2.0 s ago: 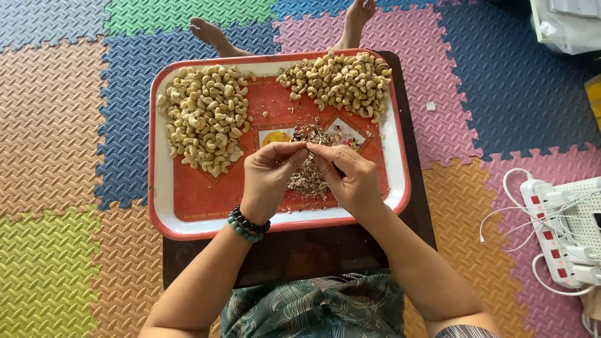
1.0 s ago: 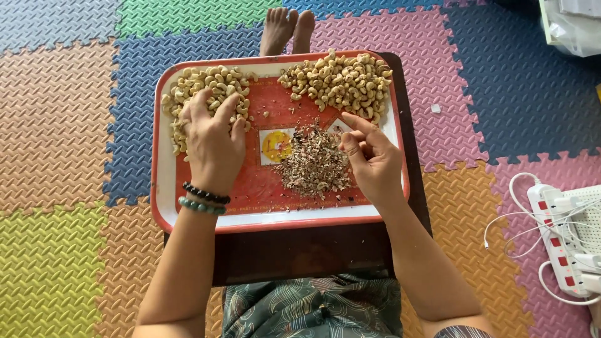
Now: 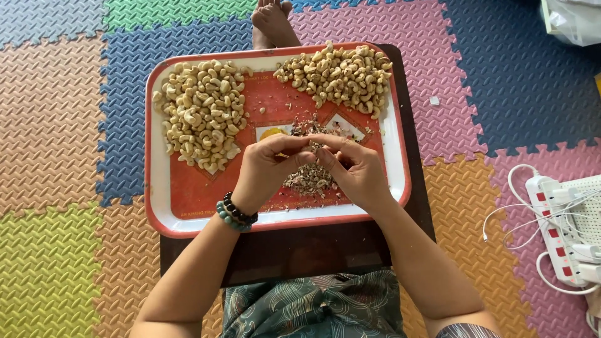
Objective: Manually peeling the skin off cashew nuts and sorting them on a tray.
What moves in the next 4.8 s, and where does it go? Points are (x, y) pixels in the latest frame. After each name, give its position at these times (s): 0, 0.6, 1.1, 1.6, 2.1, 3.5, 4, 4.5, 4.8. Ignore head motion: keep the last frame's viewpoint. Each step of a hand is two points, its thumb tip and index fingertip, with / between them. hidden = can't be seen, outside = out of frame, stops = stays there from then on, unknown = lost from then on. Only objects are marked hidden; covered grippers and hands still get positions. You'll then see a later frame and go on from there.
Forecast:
small dark-handled peeling knife: (344, 161) (345, 165) (340, 166) (346, 161) (339, 164) (359, 146) (347, 153) (337, 162) (337, 164)
cashew nut: hidden hidden hidden hidden hidden (285, 75) (312, 130) (302, 141) (302, 144)
left hand: (311, 155)/(309, 139) (302, 154)/(305, 139) (304, 157)/(307, 143) (308, 156)/(304, 141) (305, 152)/(302, 140) (285, 84)/(282, 75) (306, 136)/(305, 122) (296, 142)/(299, 132) (295, 144)/(297, 135)
right hand: (321, 153)/(315, 138) (316, 155)/(306, 138) (316, 154)/(308, 137) (322, 148)/(315, 130) (311, 155)/(307, 139) (336, 131)/(331, 123) (320, 142)/(315, 129) (308, 150)/(302, 141) (310, 151)/(303, 144)

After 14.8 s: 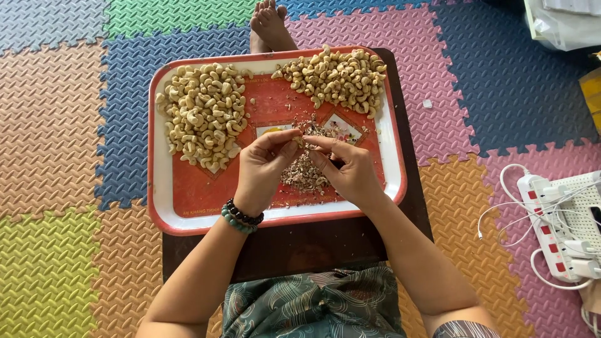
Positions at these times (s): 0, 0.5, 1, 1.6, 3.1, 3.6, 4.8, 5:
left hand: (294, 143)/(296, 130) (298, 143)/(299, 129) (303, 148)/(299, 134) (298, 144)/(298, 129) (300, 148)/(300, 131) (302, 152)/(304, 137) (301, 147)/(303, 133) (296, 145)/(293, 134)

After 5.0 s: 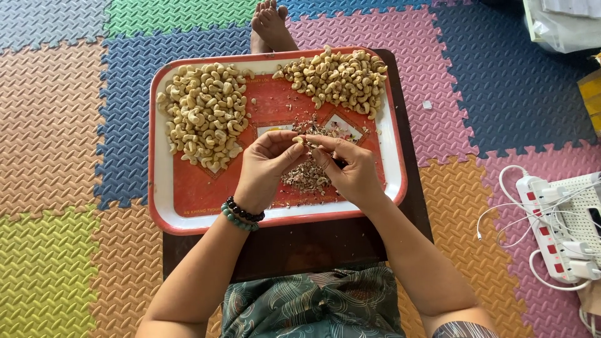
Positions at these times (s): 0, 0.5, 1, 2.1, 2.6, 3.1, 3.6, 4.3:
small dark-handled peeling knife: (340, 161) (340, 161) (340, 162) (370, 140) (377, 138) (366, 139) (344, 156) (349, 164)
cashew nut: hidden hidden hidden hidden (314, 103) (315, 114) (311, 138) (310, 145)
left hand: (297, 145)/(294, 133) (303, 149)/(299, 139) (297, 144)/(296, 137) (265, 125)/(270, 115) (309, 101)/(315, 97) (317, 116)/(321, 103) (305, 148)/(306, 127) (309, 153)/(306, 137)
right hand: (314, 150)/(307, 138) (313, 149)/(308, 141) (311, 149)/(306, 139) (350, 126)/(346, 115) (358, 123)/(356, 112) (346, 129)/(345, 118) (317, 145)/(314, 128) (317, 147)/(311, 140)

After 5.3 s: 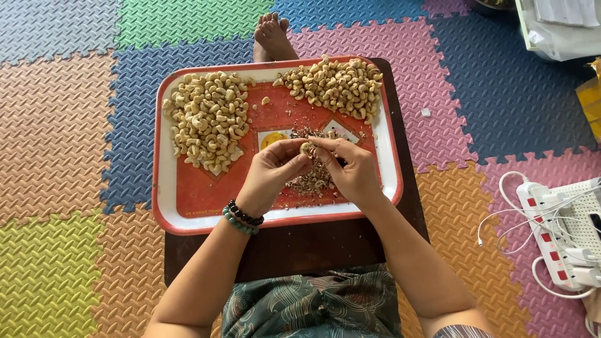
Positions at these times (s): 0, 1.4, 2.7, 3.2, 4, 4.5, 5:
right hand: (313, 149)/(307, 141) (315, 150)/(310, 139) (308, 157)/(303, 146) (314, 151)/(309, 144) (310, 155)/(305, 141) (307, 160)/(306, 141) (313, 154)/(304, 143)

